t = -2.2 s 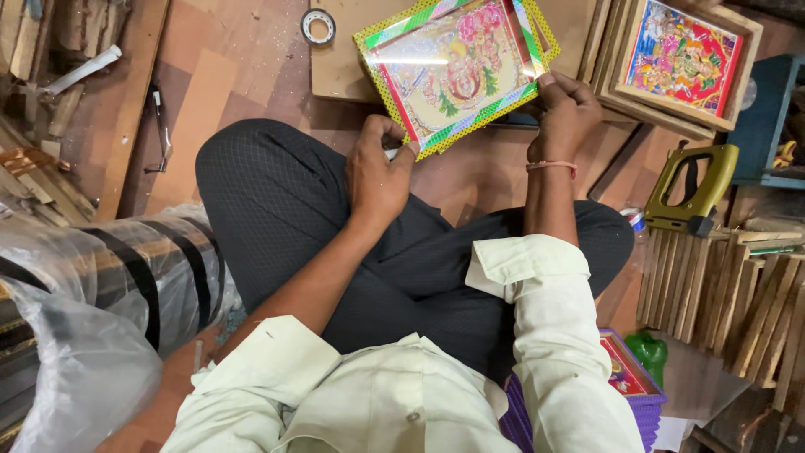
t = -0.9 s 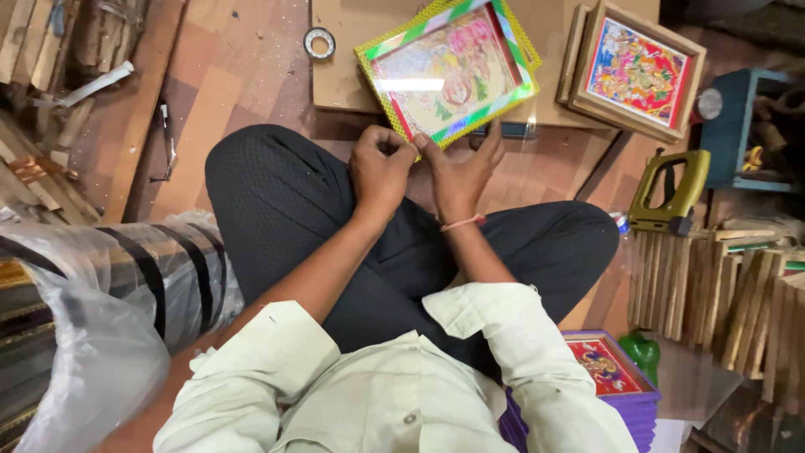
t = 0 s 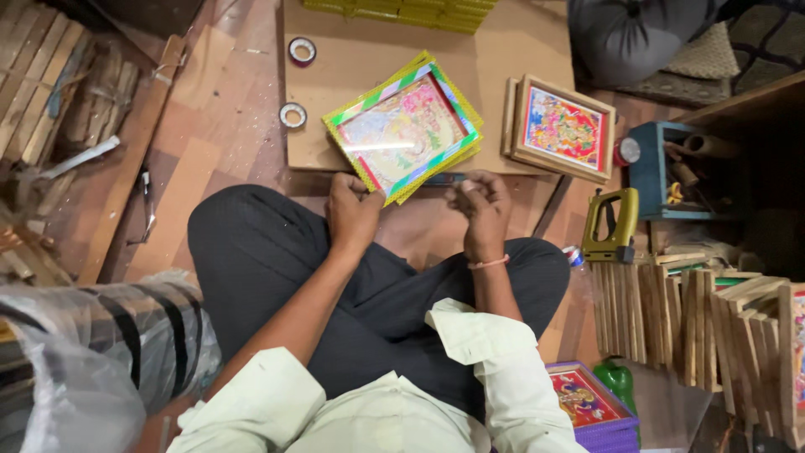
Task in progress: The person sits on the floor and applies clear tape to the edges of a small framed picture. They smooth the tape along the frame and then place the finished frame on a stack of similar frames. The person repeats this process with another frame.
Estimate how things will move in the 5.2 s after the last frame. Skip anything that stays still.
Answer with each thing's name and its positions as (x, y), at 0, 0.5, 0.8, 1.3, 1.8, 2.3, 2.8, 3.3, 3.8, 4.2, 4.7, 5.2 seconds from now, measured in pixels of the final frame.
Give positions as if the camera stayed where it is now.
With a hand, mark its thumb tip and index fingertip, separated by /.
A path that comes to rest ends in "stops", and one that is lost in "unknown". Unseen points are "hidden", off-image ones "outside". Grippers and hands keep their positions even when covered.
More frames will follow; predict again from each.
framed picture with yellow and green border: (404, 128) (409, 123) (408, 126) (408, 126) (407, 127) (407, 128) (410, 125) (402, 126) (395, 128) (391, 129) stops
small roll of shiny green tape: hidden hidden hidden hidden (375, 213) (356, 200) (364, 205) (371, 210) (392, 220) (408, 221) (402, 219) (362, 206)
left hand: (380, 191)/(362, 187) (385, 190)/(370, 183) (382, 192)/(374, 185) (380, 192)/(374, 187) (376, 192)/(372, 186) (352, 171)/(357, 170) (334, 110)/(313, 105) (365, 184)/(354, 181) (394, 218)/(380, 187) (422, 229)/(405, 178) (419, 222)/(404, 220) (387, 199)/(364, 209)
right hand: (472, 183)/(474, 174) (408, 205)/(410, 173) (401, 205)/(400, 175) (401, 205)/(397, 174) (400, 206)/(396, 175) (459, 186)/(466, 161) (492, 163)/(503, 154) (441, 183)/(446, 169) (481, 166)/(481, 161) (441, 216)/(429, 206) (426, 209)/(422, 206) (462, 170)/(462, 173)

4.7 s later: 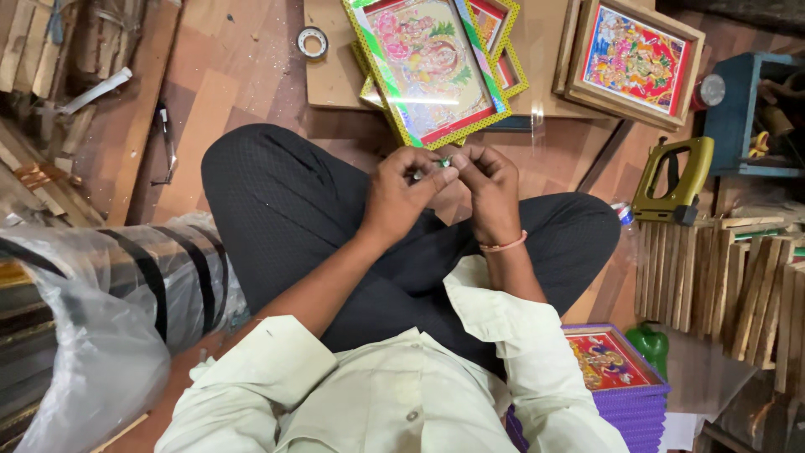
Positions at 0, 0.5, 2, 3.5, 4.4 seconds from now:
small roll of shiny green tape: (431, 167) (389, 152) (391, 154) hidden hidden
left hand: (450, 172)/(434, 169) (417, 145)/(391, 156) (417, 150)/(397, 142) (416, 149)/(389, 134) (416, 142)/(394, 126)
right hand: (458, 157)/(455, 154) (503, 113)/(502, 116) (500, 115)/(517, 106) (502, 108)/(509, 102) (513, 100)/(519, 116)

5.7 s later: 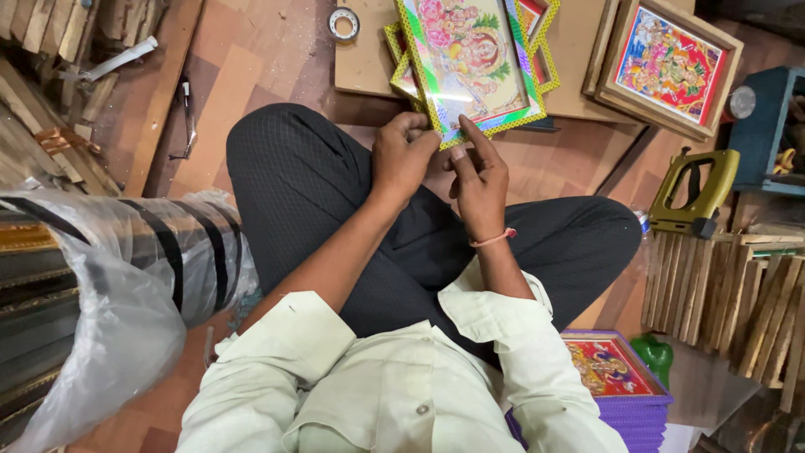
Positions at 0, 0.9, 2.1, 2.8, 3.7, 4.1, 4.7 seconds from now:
framed picture with yellow and green border: (469, 55) (465, 58) (467, 51) (462, 52) (486, 55) (471, 12) outside
left hand: (435, 135)/(430, 123) (431, 128)/(437, 134) (444, 125)/(443, 136) (442, 131)/(446, 140) (443, 120)/(447, 131) (427, 121)/(436, 127) (428, 117)/(436, 128)
right hand: (456, 150)/(463, 118) (453, 154)/(461, 122) (565, 100)/(566, 102) (468, 123)/(467, 124) (511, 110)/(500, 119) (499, 80)/(491, 72) outside

